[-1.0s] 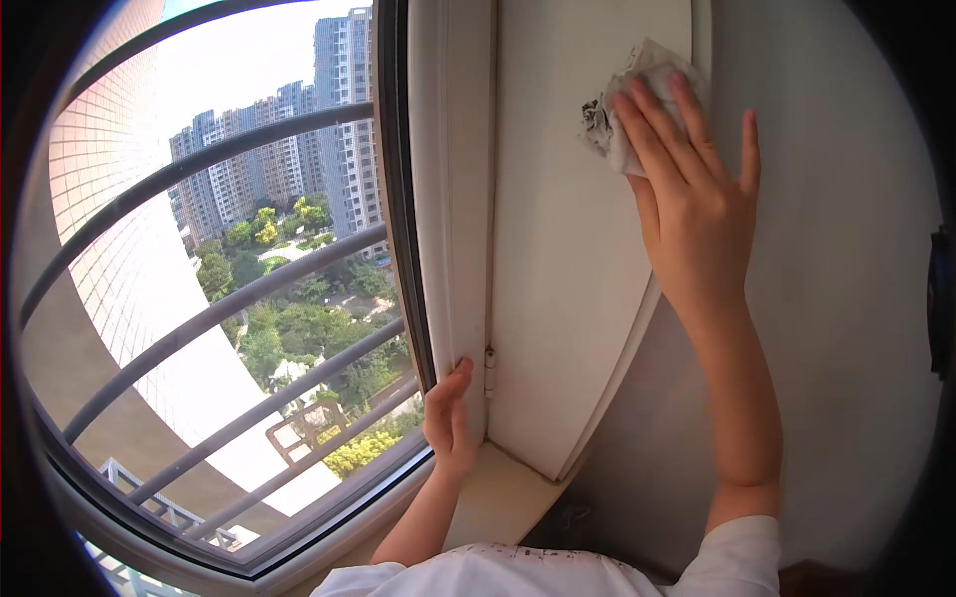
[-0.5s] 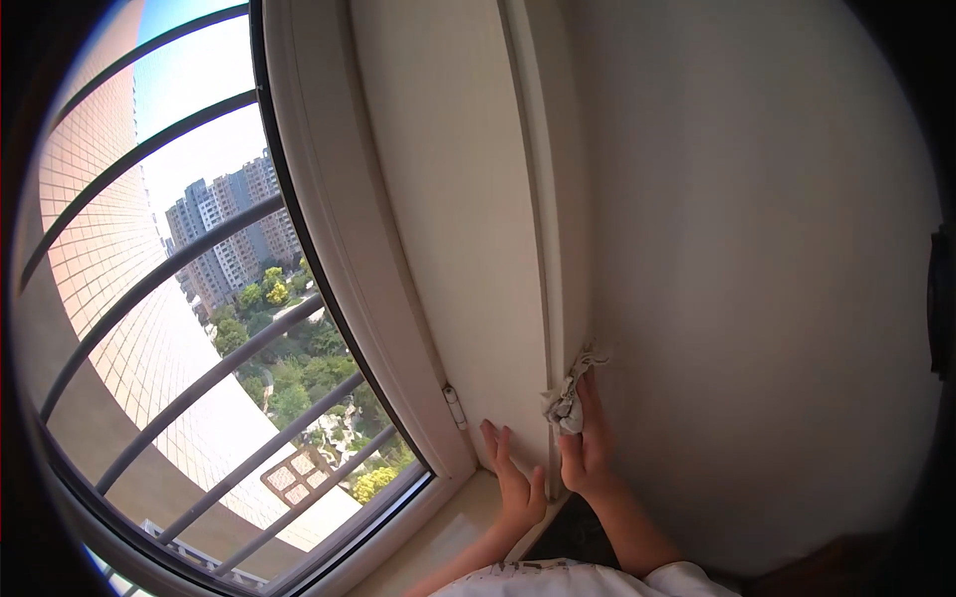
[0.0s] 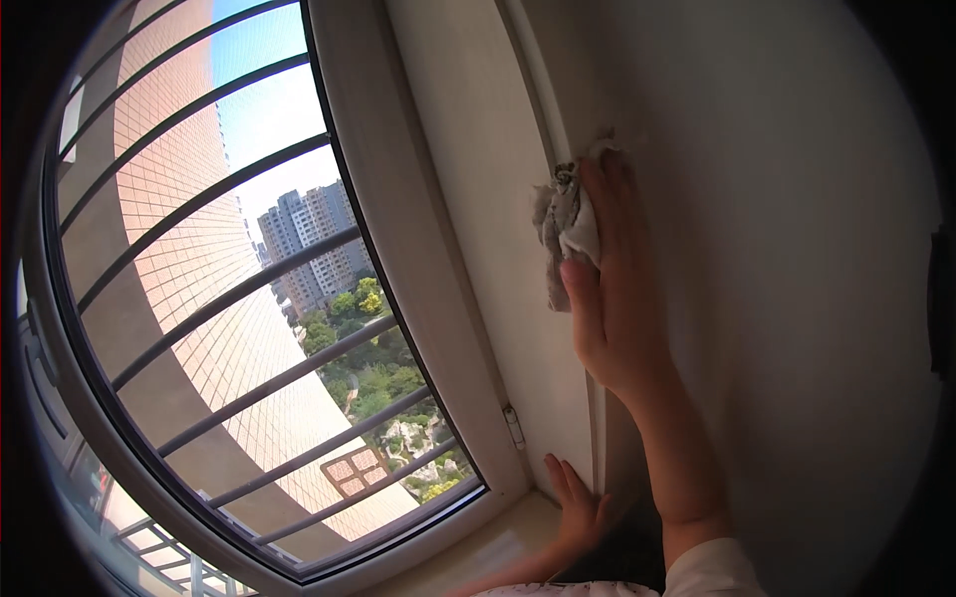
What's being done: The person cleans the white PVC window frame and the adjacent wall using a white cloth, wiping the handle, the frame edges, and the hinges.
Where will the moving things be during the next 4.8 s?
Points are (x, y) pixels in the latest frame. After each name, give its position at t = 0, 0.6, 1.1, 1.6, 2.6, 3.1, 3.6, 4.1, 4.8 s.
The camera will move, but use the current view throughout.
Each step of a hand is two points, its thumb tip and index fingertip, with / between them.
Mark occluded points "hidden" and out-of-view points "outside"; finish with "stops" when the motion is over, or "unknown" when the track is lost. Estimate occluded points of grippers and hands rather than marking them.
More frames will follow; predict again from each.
crumpled white cloth: (569, 221) (531, 146) (470, 3) (419, 29) (484, 44) (448, 150) (575, 268) (599, 359) (595, 345)
left hand: (607, 491)/(559, 461) (601, 490)/(548, 466) (603, 493)/(554, 466) (614, 493)/(566, 468) (623, 508)/(588, 477) (625, 502)/(588, 472) (622, 503)/(583, 473) (610, 512)/(571, 482) (583, 527)/(565, 472)
right hand: (552, 264)/(589, 172) (522, 165)/(572, 85) (486, 40)/outside (449, 94)/(437, 63) (491, 85)/(469, 28) (478, 189)/(448, 141) (609, 285)/(580, 227) (570, 381)/(642, 314) (562, 365)/(627, 312)

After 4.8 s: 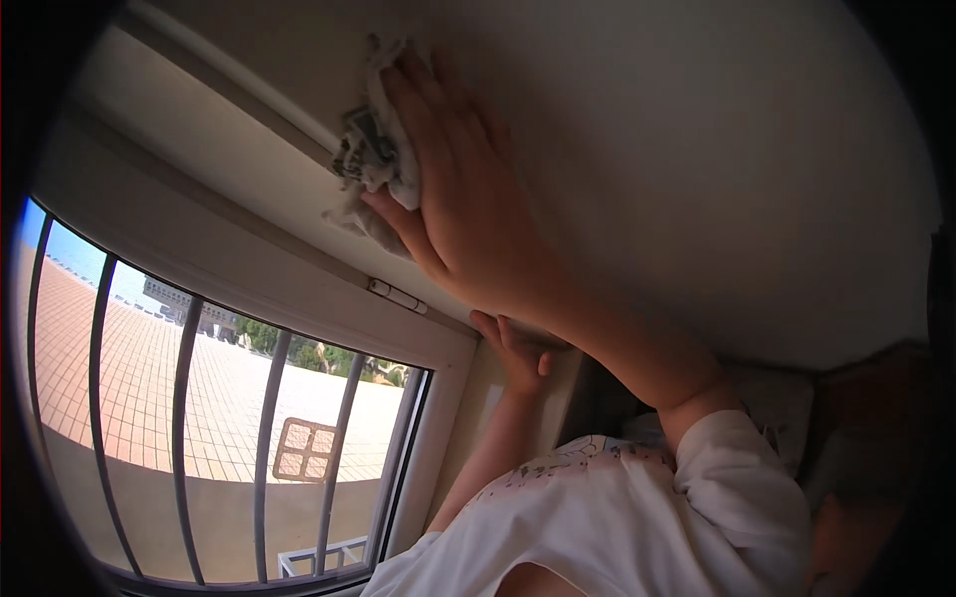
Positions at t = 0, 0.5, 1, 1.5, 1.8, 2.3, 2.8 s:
crumpled white cloth: (376, 149) (511, 266) (567, 309) (569, 328) (576, 295) (587, 299) (589, 310)
left hand: (553, 357)/(493, 309) (511, 331)/(451, 308) (510, 345)/(445, 318) (510, 330)/(444, 313) (511, 334)/(446, 317) (511, 333)/(450, 312) (516, 344)/(461, 318)
right hand: (358, 203)/(389, 77) (496, 295)/(523, 218) (550, 339)/(577, 283) (565, 348)/(578, 302) (586, 319)/(579, 282) (595, 322)/(592, 291) (588, 326)/(594, 296)

